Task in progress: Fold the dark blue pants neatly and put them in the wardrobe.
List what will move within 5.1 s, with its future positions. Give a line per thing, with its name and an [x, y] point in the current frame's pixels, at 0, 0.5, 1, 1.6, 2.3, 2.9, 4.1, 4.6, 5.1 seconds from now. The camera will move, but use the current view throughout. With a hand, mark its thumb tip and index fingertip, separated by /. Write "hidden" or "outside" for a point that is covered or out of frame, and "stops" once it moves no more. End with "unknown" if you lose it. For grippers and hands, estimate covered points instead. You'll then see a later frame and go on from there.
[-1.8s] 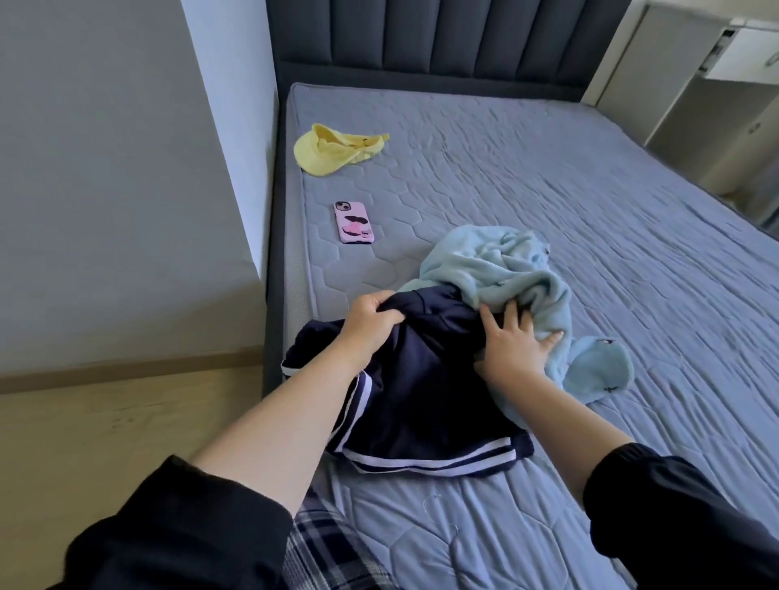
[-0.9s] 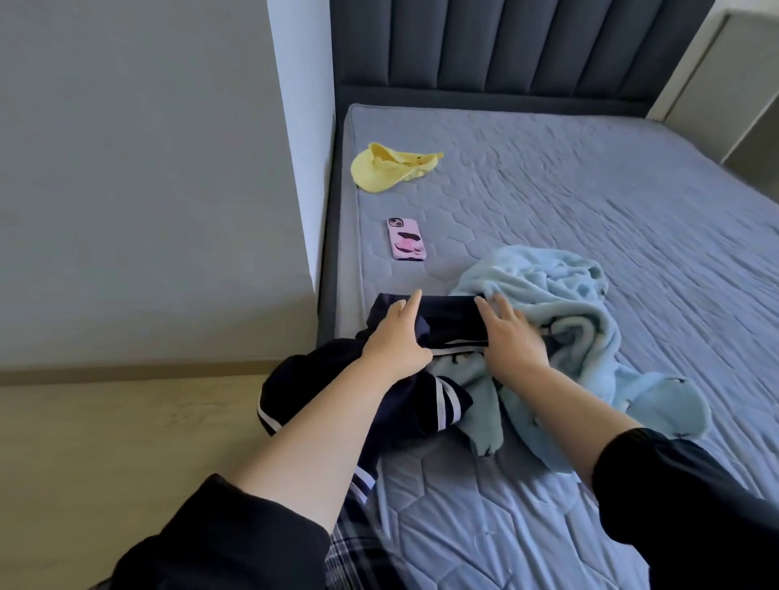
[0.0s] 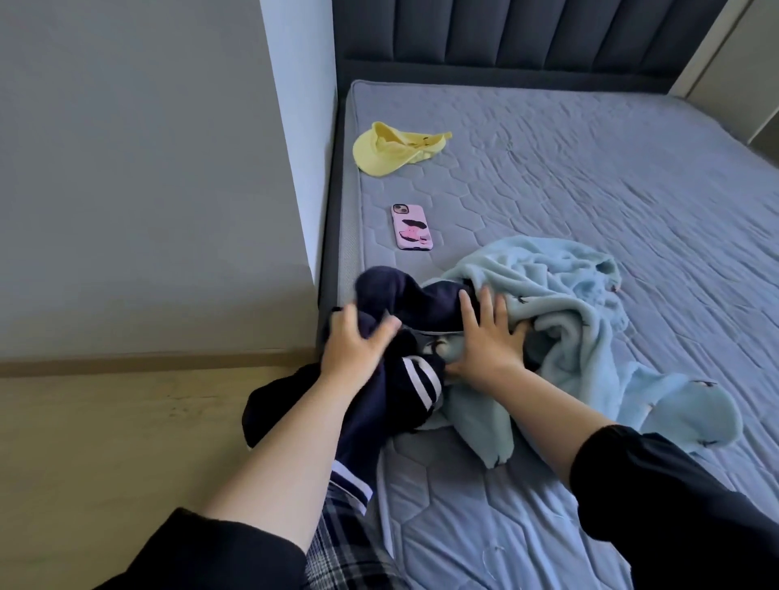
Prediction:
dark blue pants with white stripes: [377, 395] [378, 394] [341, 380] [329, 355] [410, 331] [724, 319] [585, 430] [536, 435] [156, 299]
light blue fleece pants: [566, 341] [566, 341] [566, 341] [525, 336] [572, 368] outside outside outside hidden
left hand: [395, 318]/[362, 301] [364, 341]/[363, 329] [415, 409]/[415, 342] [271, 320]/[257, 316] [392, 291]/[375, 293] [660, 185]/[613, 188] [491, 337]/[507, 328] [445, 305]/[446, 310] unknown
right hand: [431, 359]/[465, 288] [448, 364]/[471, 295] [453, 367]/[453, 336] [431, 369]/[407, 331] [590, 273]/[590, 275] outside [678, 348]/[681, 342] [521, 285]/[525, 280] outside

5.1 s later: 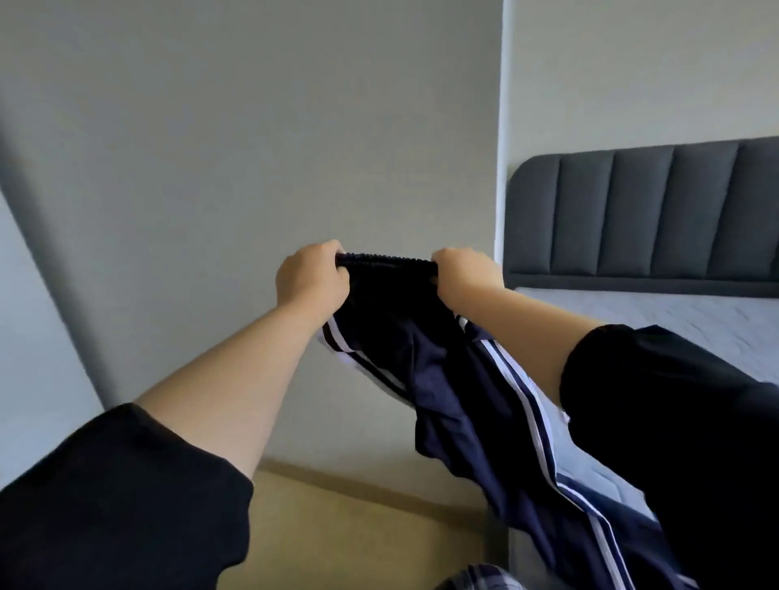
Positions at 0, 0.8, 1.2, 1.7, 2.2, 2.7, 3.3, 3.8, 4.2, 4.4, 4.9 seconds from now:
dark blue pants with white stripes: [469, 414] [215, 368] [246, 396] [272, 367] [283, 366] [300, 362] [266, 310] [368, 88] outside outside outside
left hand: [331, 265]/[343, 262] [123, 206]/[107, 210] [145, 263]/[134, 261] [233, 201]/[227, 208] [258, 217]/[270, 204] [251, 211]/[246, 211] [254, 132]/[243, 137] outside outside outside outside
right hand: [451, 274]/[442, 278] [296, 198]/[300, 189] [314, 238]/[320, 238] [257, 209]/[264, 215] [268, 208]/[271, 212] [320, 226]/[297, 215] [298, 132]/[299, 141] outside unknown

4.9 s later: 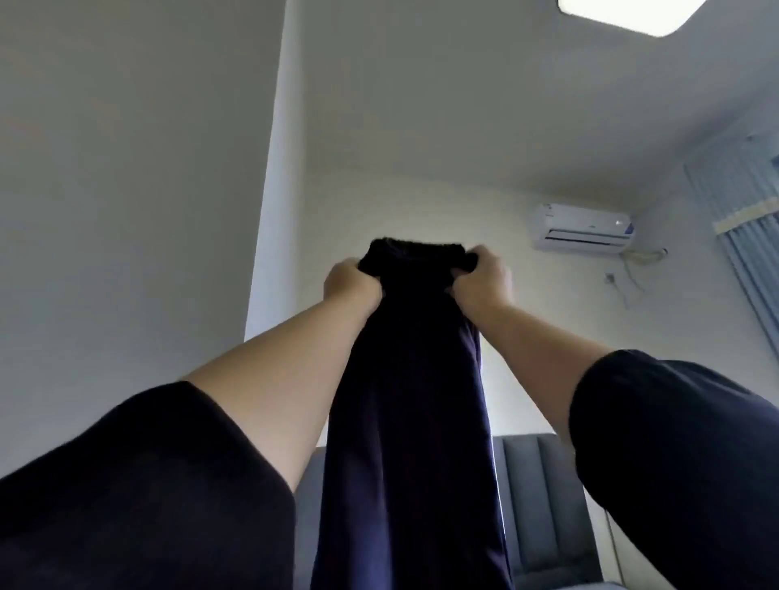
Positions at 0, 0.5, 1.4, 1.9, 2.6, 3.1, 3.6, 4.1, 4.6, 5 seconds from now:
dark blue pants with white stripes: [414, 426] [437, 476] outside outside outside outside outside outside outside outside
left hand: [374, 282]/[378, 290] [421, 401]/[418, 405] unknown
right hand: [453, 273]/[454, 264] [508, 405]/[506, 392] unknown

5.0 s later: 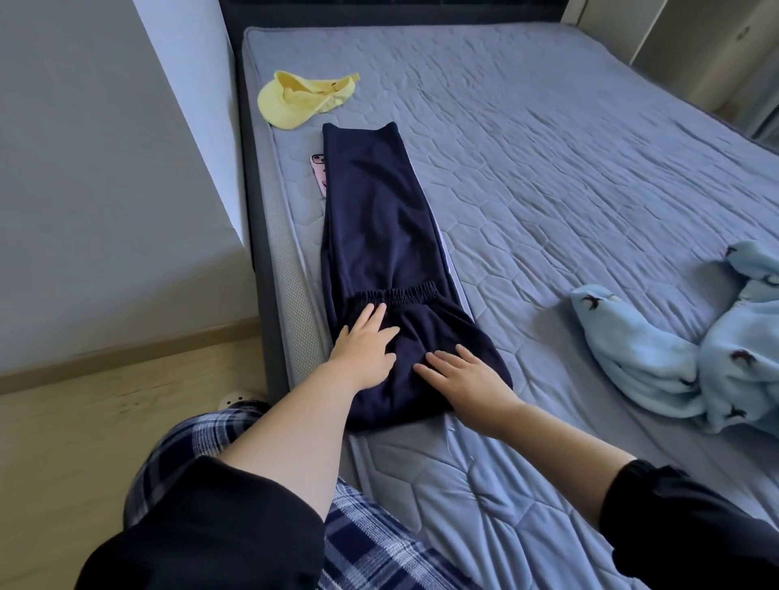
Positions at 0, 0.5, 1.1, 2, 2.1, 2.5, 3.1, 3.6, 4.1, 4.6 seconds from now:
dark blue pants with white stripes: [396, 290] [423, 339] [408, 295] [408, 286] [410, 287] [438, 346] [429, 321] [423, 316] [425, 321] [420, 311]
left hand: [391, 352]/[396, 323] [414, 365]/[415, 409] [378, 306]/[359, 291] [374, 307]/[372, 281] [377, 306]/[381, 289] [394, 377]/[392, 377] [361, 262]/[377, 276] [380, 287]/[369, 275] [382, 302]/[363, 315] [380, 306]/[381, 311]
right hand: [447, 393]/[415, 359] [499, 406]/[462, 412] [440, 254]/[426, 238] [448, 358]/[418, 318] [445, 350]/[422, 326] [505, 368]/[485, 371] [440, 233]/[429, 229] [462, 268]/[471, 244] [473, 287]/[484, 295] [466, 308]/[457, 326]

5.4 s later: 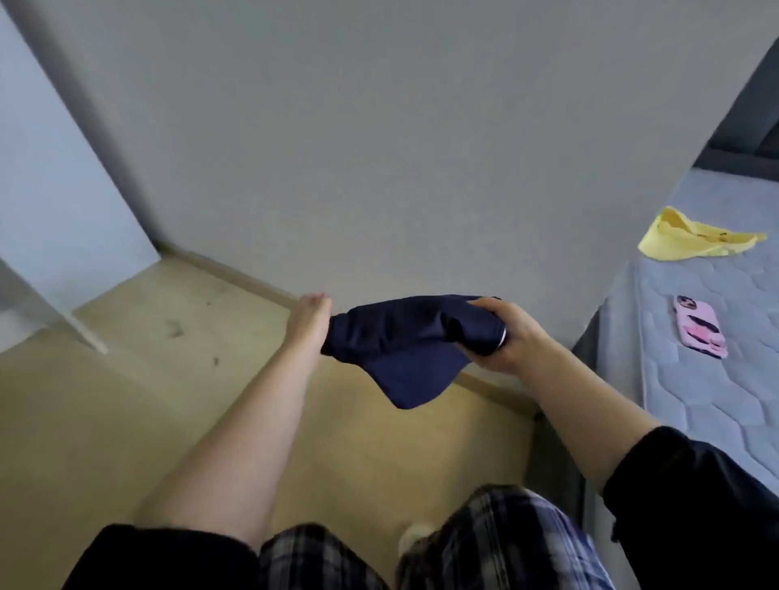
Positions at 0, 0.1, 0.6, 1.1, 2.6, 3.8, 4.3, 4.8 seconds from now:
dark blue pants with white stripes: [411, 341] [362, 320] [244, 105] outside hidden hidden hidden hidden
left hand: [329, 298]/[339, 301] [295, 254]/[299, 250] [219, 179]/[231, 122] outside unknown
right hand: [462, 306]/[456, 311] [407, 285]/[401, 289] [279, 117]/[279, 118] outside unknown

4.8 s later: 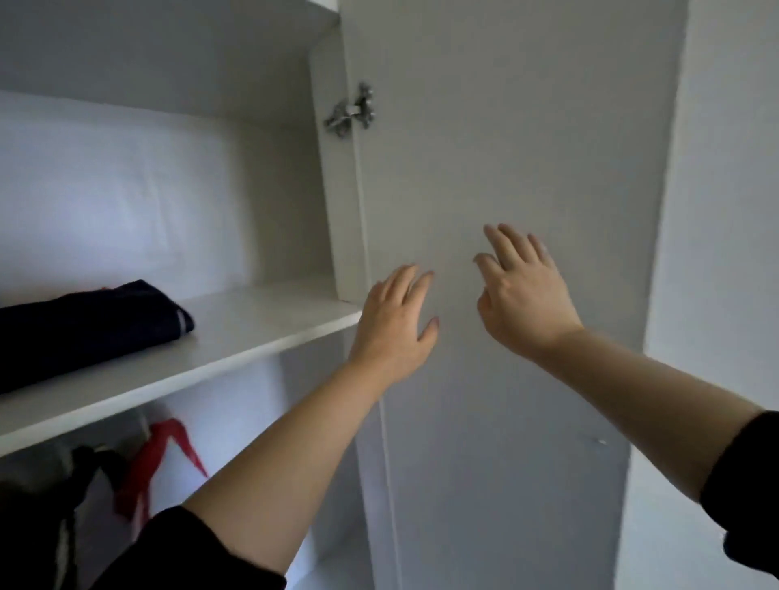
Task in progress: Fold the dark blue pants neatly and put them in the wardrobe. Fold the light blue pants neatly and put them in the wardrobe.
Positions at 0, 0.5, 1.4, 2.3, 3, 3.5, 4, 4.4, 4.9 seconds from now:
left hand: [433, 323]/[425, 280] outside unknown
right hand: [496, 299]/[492, 269] outside unknown

